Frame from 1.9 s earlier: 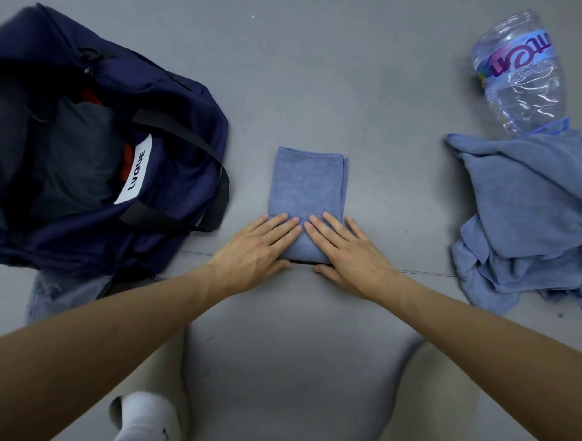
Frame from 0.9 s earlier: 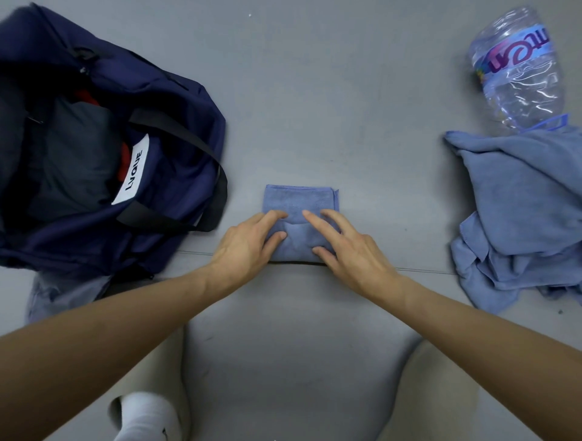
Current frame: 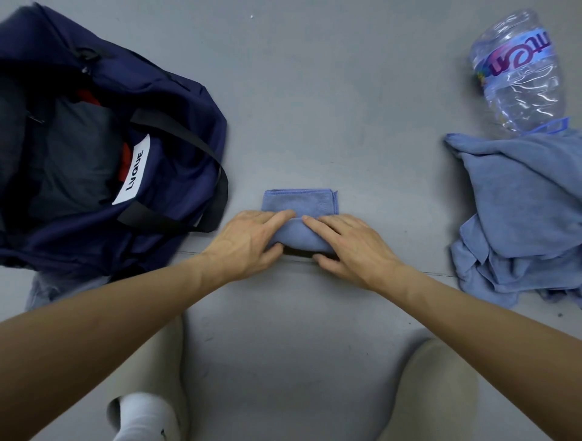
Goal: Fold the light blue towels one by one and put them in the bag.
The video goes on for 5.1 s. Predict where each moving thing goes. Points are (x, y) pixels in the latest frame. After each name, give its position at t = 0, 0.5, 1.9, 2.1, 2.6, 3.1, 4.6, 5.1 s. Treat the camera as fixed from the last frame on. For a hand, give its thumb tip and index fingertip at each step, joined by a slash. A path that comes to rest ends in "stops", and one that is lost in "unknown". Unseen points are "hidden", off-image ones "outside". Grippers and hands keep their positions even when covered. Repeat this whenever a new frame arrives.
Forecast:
light blue towel: (300, 223) (297, 238) (258, 170) (174, 135) (119, 148) (114, 154) hidden hidden
navy duffel bag: (102, 152) (102, 152) (102, 152) (102, 152) (116, 169) (138, 171) (115, 175) (116, 173)
left hand: (278, 243)/(290, 214) (282, 215)/(276, 189) (230, 168)/(225, 122) (128, 136)/(112, 87) (57, 150)/(41, 105) (42, 160)/(29, 115) (164, 166)/(166, 130) (152, 154)/(154, 126)
right hand: (319, 254)/(308, 218) (305, 254)/(288, 228) (239, 214)/(224, 146) (190, 184)/(164, 133) (118, 152)/(106, 145) (129, 175)/(130, 172) (150, 135)/(162, 143) (170, 173)/(166, 140)

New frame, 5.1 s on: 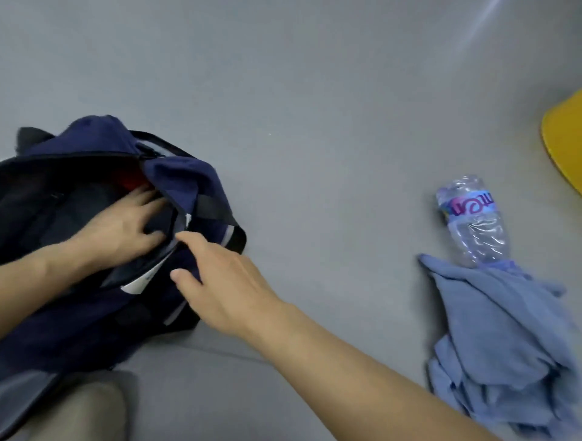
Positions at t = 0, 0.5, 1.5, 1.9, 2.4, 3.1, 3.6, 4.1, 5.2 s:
light blue towel: (496, 314) (496, 314) outside hidden hidden hidden hidden hidden (319, 229)
left hand: (152, 231)/(161, 205) (335, 263)/(334, 213) outside unknown
right hand: (179, 266)/(181, 233) (469, 330)/(465, 300) outside unknown

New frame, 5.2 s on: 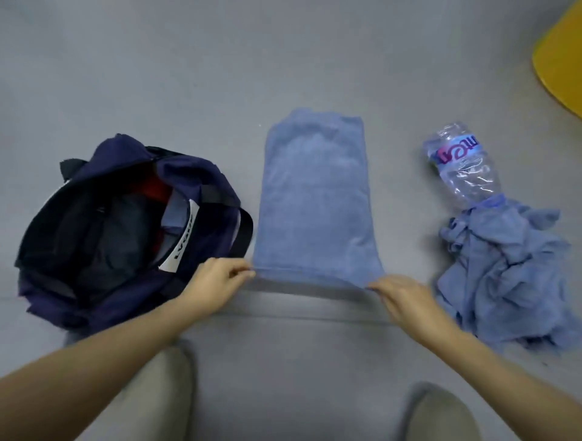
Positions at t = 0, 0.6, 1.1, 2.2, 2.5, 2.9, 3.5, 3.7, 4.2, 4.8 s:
light blue towel: (316, 200) (323, 272) (314, 291) (316, 223) (316, 224) (315, 224) (321, 175) (350, 81) outside (330, 146)
left hand: (253, 273)/(253, 276) (247, 369)/(237, 366) (237, 387)/(236, 385) (274, 181)/(278, 170) (251, 287)/(270, 263) (245, 281)/(262, 266) (236, 153)/(245, 139) outside unknown
right hand: (381, 294)/(367, 289) (383, 401)/(377, 400) (385, 427)/(382, 419) (364, 195)/(364, 184) (369, 306)/(351, 276) (372, 296)/(359, 269) (425, 173)/(416, 161) outside/(526, 10) unknown

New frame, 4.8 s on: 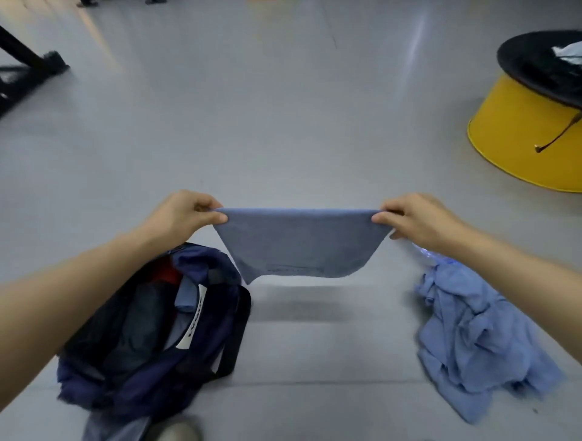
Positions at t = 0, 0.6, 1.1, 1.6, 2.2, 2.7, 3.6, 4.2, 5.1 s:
light blue towel: (300, 240) (303, 222) (309, 338) (308, 338) (309, 337) (308, 330) (316, 327) (313, 321) (307, 349)
left hand: (224, 218)/(224, 220) (243, 223)/(241, 224) (246, 409)/(241, 393) (289, 373)/(292, 341) (273, 407)/(282, 378) (262, 371)/(273, 360) (270, 301)/(272, 303) (297, 345)/(296, 326) (283, 328)/(287, 302)
right hand: (375, 216)/(393, 229) (374, 216)/(381, 230) (364, 400)/(369, 384) (334, 399)/(330, 361) (354, 392)/(344, 387) (352, 404)/(347, 381) (366, 307)/(363, 304) (342, 333)/(337, 309) (326, 295)/(327, 286)

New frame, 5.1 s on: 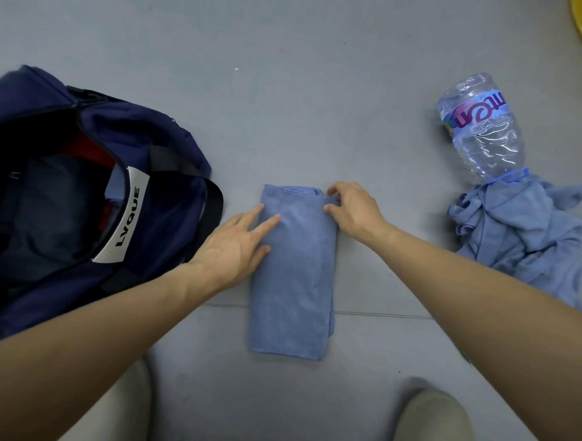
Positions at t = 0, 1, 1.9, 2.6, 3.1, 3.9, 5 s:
light blue towel: (295, 271) (291, 254) (299, 238) (293, 252) (292, 246) (291, 255) (288, 266)
left hand: (267, 244)/(275, 211) (268, 321)/(281, 281) (255, 306)/(286, 283) (269, 270)/(272, 256) (277, 305)/(285, 273) (276, 275)/(283, 243) (263, 274)/(273, 237)
right hand: (330, 207)/(331, 195) (310, 318)/(300, 292) (318, 293)/(310, 286) (319, 279)/(315, 256) (313, 304)/(303, 267) (316, 279)/(309, 241) (313, 281)/(301, 245)

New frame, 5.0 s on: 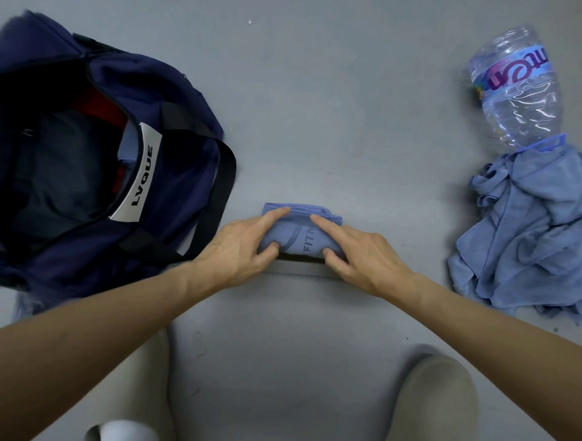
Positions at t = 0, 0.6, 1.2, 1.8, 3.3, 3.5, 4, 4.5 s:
light blue towel: (301, 232) (293, 235) (270, 211) (42, 141) hidden hidden hidden hidden
left hand: (276, 239)/(287, 203) (262, 210)/(249, 196) (269, 202)/(268, 170) (46, 142)/(36, 101) (96, 97)/(106, 85) (73, 37)/(73, 24) (422, 170)/(434, 86) (503, 231)/(519, 170)
right hand: (326, 248)/(315, 211) (306, 249)/(302, 213) (272, 227)/(278, 176) (90, 141)/(68, 88) (119, 163)/(116, 91) (242, 160)/(244, 90) (524, 182)/(564, 128) (535, 209)/(541, 184)

